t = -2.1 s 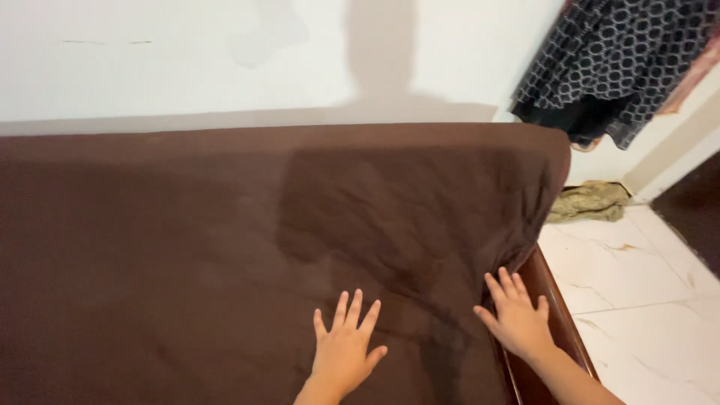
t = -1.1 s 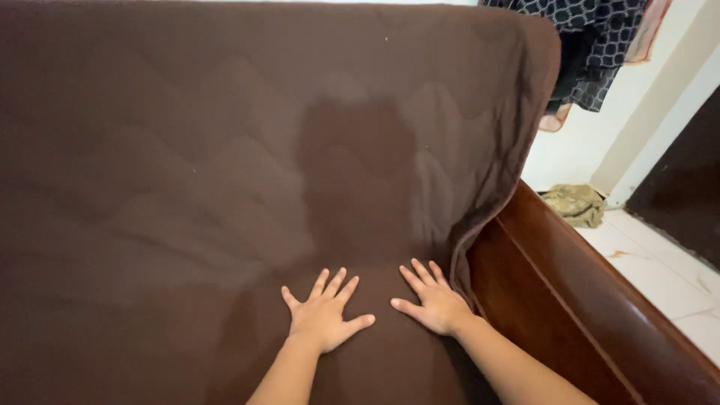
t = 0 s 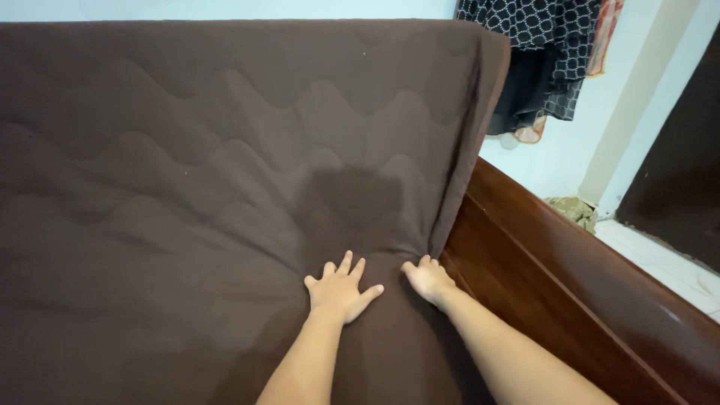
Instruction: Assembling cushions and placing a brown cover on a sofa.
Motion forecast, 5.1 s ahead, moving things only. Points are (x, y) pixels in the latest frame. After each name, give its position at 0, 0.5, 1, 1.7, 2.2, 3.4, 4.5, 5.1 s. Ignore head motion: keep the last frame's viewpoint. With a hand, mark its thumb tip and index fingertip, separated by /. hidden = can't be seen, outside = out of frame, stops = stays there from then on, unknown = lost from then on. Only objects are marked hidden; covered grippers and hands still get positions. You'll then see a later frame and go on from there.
brown quilted sofa cover: (242, 231) (241, 222) (251, 211) (266, 205) (267, 200) (269, 195) (288, 212) (293, 211)
left hand: (379, 290)/(361, 259) (375, 279)/(356, 253) (377, 271)/(356, 244) (387, 268)/(365, 243) (390, 257)/(368, 232) (355, 240)/(355, 220) (348, 228)/(342, 199) (360, 239)/(346, 219)
right hand: (406, 262)/(427, 258) (407, 254)/(429, 253) (405, 238)/(434, 236) (413, 248)/(435, 242) (403, 247)/(409, 241) (381, 230)/(367, 210) (359, 214)/(359, 212) (400, 229)/(400, 217)

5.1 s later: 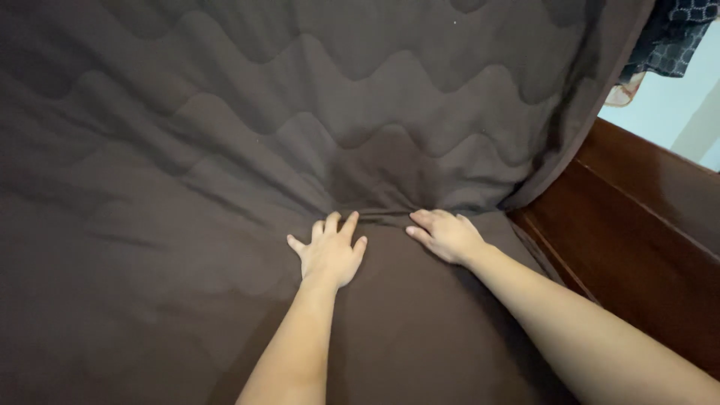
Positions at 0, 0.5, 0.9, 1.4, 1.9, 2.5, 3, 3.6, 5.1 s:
brown quilted sofa cover: (292, 202) (288, 189) (285, 172) (286, 236) (288, 275) (254, 314) outside outside (164, 183)
left hand: (362, 240)/(350, 216) (363, 244)/(341, 223) (408, 270)/(388, 242) (443, 382)/(433, 324) outside outside outside unknown
right hand: (410, 232)/(413, 218) (416, 249)/(423, 229) (471, 288)/(490, 255) (481, 349)/(495, 300) outside outside outside unknown

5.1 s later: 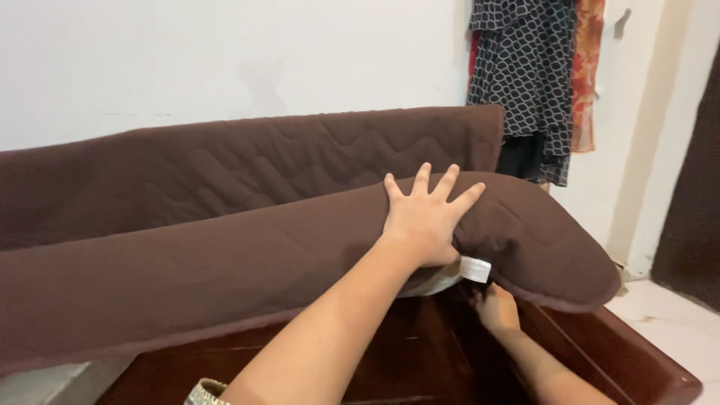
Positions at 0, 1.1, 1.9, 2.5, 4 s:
brown quilted sofa cover: (270, 231) (274, 240) (272, 263) (284, 268) (347, 211)
left hand: (448, 259)/(483, 187) (462, 277)/(491, 191) (453, 260)/(443, 229) (444, 279)/(433, 248) (467, 254)/(466, 253)
right hand: (480, 292)/(484, 289) (527, 199)/(503, 211) (565, 337)/(544, 329) (479, 326)/(495, 300) (465, 262)/(465, 256)

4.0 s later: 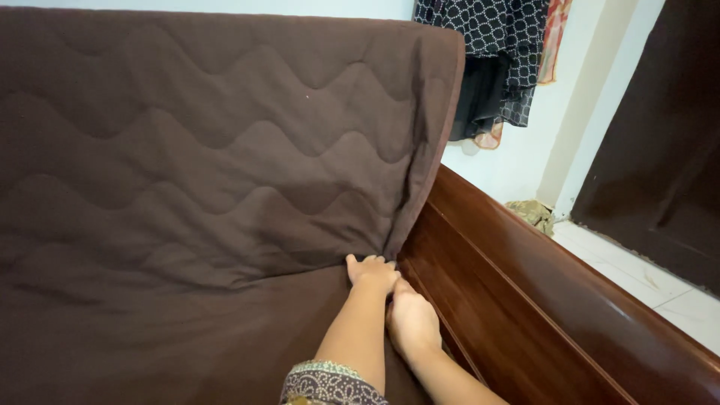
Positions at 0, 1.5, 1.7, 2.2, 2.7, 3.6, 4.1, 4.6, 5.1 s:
brown quilted sofa cover: (219, 231) (177, 252) (121, 284) (103, 294) (141, 280) (106, 356) (90, 382) outside outside
left hand: (394, 275)/(391, 268) (383, 339)/(375, 304) (318, 349)/(306, 318) (233, 308)/(215, 289) (221, 293)/(212, 294) (169, 310)/(160, 286) (135, 365)/(107, 332) outside/(72, 398) outside
right hand: (397, 300)/(395, 286) (402, 330)/(420, 306) (359, 342)/(370, 310) (266, 326)/(271, 295) (239, 302)/(259, 275) (221, 304)/(239, 273) (166, 378)/(198, 319) outside/(176, 375) outside/(250, 393)

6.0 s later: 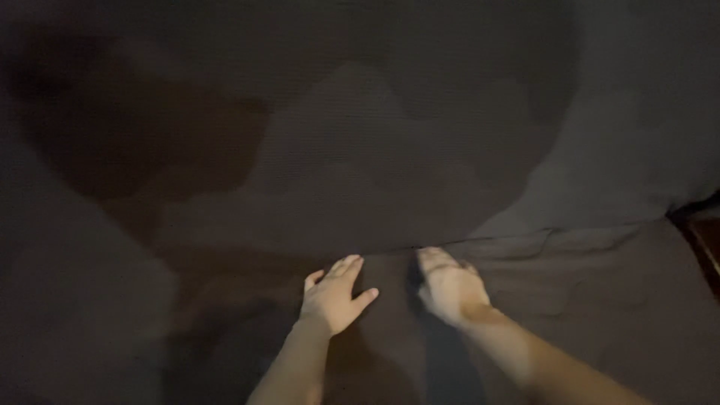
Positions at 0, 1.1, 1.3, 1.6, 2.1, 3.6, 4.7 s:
brown quilted sofa cover: (354, 214) (315, 222) (308, 233) (309, 233) (338, 220) (319, 198) (350, 198)
left hand: (372, 293)/(356, 259) (301, 316)/(293, 272) (298, 297)/(284, 262) (305, 287)/(286, 259) (342, 290)/(339, 257) (302, 323)/(268, 263) (307, 281)/(290, 220)
right hand: (424, 292)/(422, 250) (377, 292)/(363, 260) (344, 275)/(314, 249) (341, 251)/(327, 240) (359, 256)/(346, 236) (364, 274)/(363, 238) (316, 258)/(301, 218)

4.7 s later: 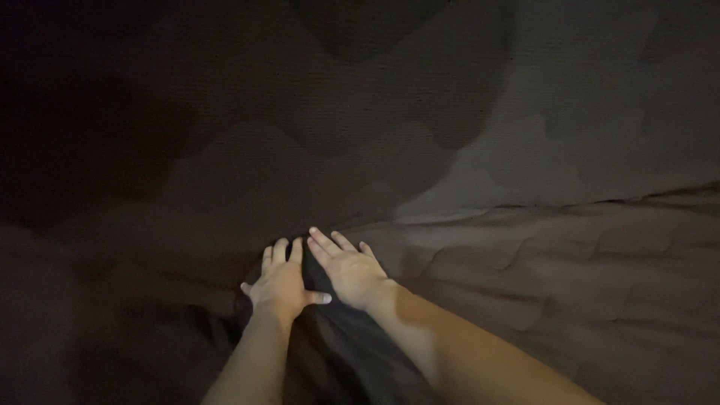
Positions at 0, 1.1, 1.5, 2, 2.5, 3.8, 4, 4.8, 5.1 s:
brown quilted sofa cover: (360, 208) (354, 220) (364, 226) (375, 216) (416, 192) (398, 195) (406, 194) (406, 201) (385, 220)
left hand: (328, 305)/(300, 241) (369, 316)/(368, 305) (393, 332)/(390, 301) (359, 325)/(342, 287) (343, 297)/(310, 283) (329, 294)/(299, 282) (337, 286)/(297, 280) (345, 294)/(291, 291) (398, 307)/(356, 287)
right hand: (334, 278)/(311, 237) (414, 303)/(398, 288) (428, 305)/(424, 294) (447, 287)/(428, 251) (424, 278)/(403, 242) (369, 297)/(360, 264) (362, 314)/(358, 262) (417, 275)/(405, 237) (393, 306)/(389, 259)

